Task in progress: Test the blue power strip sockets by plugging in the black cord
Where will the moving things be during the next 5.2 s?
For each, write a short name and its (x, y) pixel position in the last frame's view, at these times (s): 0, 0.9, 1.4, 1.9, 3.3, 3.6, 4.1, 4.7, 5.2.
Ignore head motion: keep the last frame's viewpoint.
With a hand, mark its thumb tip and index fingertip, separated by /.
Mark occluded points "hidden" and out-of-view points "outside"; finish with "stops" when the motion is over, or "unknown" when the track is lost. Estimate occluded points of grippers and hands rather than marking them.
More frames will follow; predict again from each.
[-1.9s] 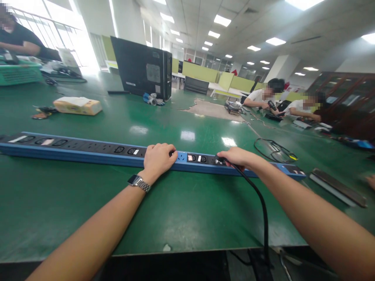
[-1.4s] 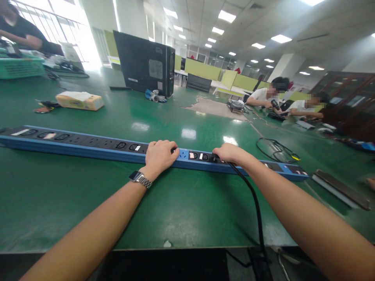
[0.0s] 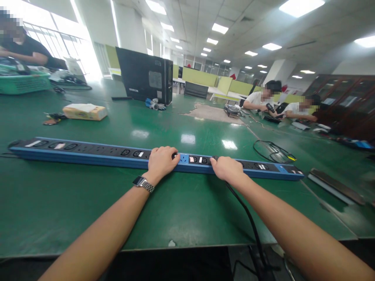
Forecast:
black power cord with plug: (216, 160) (214, 160) (192, 129) (183, 157) (148, 149) (148, 153) (173, 148) (183, 155) (184, 157)
left hand: (178, 155)/(177, 154) (223, 162)/(222, 171) (196, 130)/(200, 145) (186, 153)/(185, 170) (145, 147)/(138, 159) (146, 149)/(140, 163) (170, 144)/(167, 160) (186, 153)/(183, 167) (186, 154)/(184, 169)
right hand: (209, 157)/(218, 166) (221, 156)/(221, 161) stops

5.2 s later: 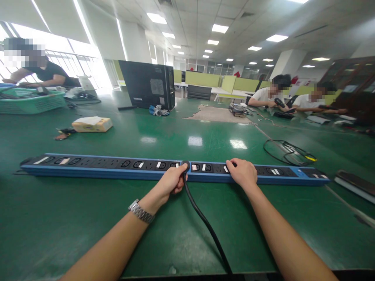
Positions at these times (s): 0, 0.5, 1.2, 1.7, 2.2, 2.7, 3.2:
black power cord with plug: (186, 165) (203, 152) (219, 165) (219, 166) (249, 148) (251, 165) (263, 167)
left hand: (188, 162)/(187, 179) (207, 155)/(209, 173) (214, 161)/(218, 176) (205, 166)/(205, 163) (209, 169)/(210, 165) stops
right hand: (228, 161)/(228, 164) (228, 157)/(230, 166) (218, 160)/(214, 162) (221, 160)/(219, 160) (250, 154)/(252, 143) (258, 166)/(253, 159) (264, 170)/(260, 161)

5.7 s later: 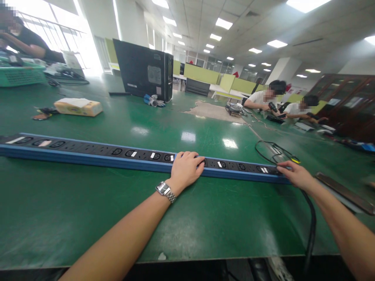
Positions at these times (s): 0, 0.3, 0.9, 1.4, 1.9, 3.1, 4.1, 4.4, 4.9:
black power cord with plug: hidden (280, 168) (290, 163) (293, 167) (289, 171) (279, 169) (253, 165) stops

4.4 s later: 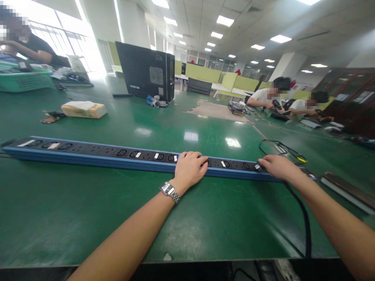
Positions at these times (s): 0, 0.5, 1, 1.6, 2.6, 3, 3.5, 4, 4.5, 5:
black power cord with plug: (261, 165) (259, 166) (235, 157) (216, 163) (216, 165) (217, 165) (219, 163) (199, 117) (182, 156) (184, 158)
left hand: (207, 163)/(208, 159) (207, 163)/(207, 159) (207, 163)/(208, 159) (207, 163)/(207, 160) (225, 187)/(218, 192) (226, 187)/(218, 192) (222, 174)/(224, 181) (207, 126)/(211, 136) (182, 153)/(180, 167) (187, 156)/(187, 171)
right hand: (258, 160)/(260, 165) (255, 163)/(258, 164) (233, 152)/(235, 160) (217, 154)/(220, 160) (215, 155)/(220, 156) (214, 158)/(220, 158) (227, 151)/(229, 158) (226, 154)/(228, 161) stops

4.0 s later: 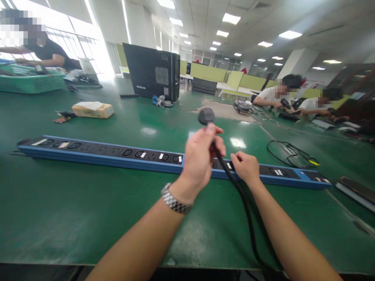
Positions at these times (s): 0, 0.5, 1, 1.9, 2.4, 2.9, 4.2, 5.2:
black power cord with plug: (206, 117) (187, 157) (189, 159) (146, 153) (152, 154) hidden (192, 157) (196, 148)
left hand: (214, 127)/(219, 137) (187, 153)/(185, 168) (192, 157)/(192, 172) (143, 150)/(132, 165) (151, 150)/(145, 165) unknown

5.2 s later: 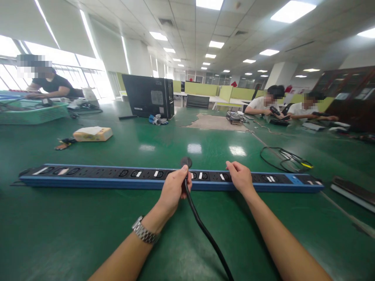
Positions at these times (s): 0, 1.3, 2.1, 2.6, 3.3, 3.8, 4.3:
black power cord with plug: (186, 163) (216, 171) (216, 174) (250, 159) (259, 173) (259, 174) hidden
left hand: (191, 166)/(192, 182) (222, 171)/(221, 188) (204, 173)/(206, 170) (204, 175)/(207, 172) stops
right hand: (227, 162)/(226, 171) (218, 167)/(212, 170) (214, 169)/(217, 169) (247, 162)/(246, 153) (253, 177)/(253, 174) (256, 172)/(257, 169) unknown

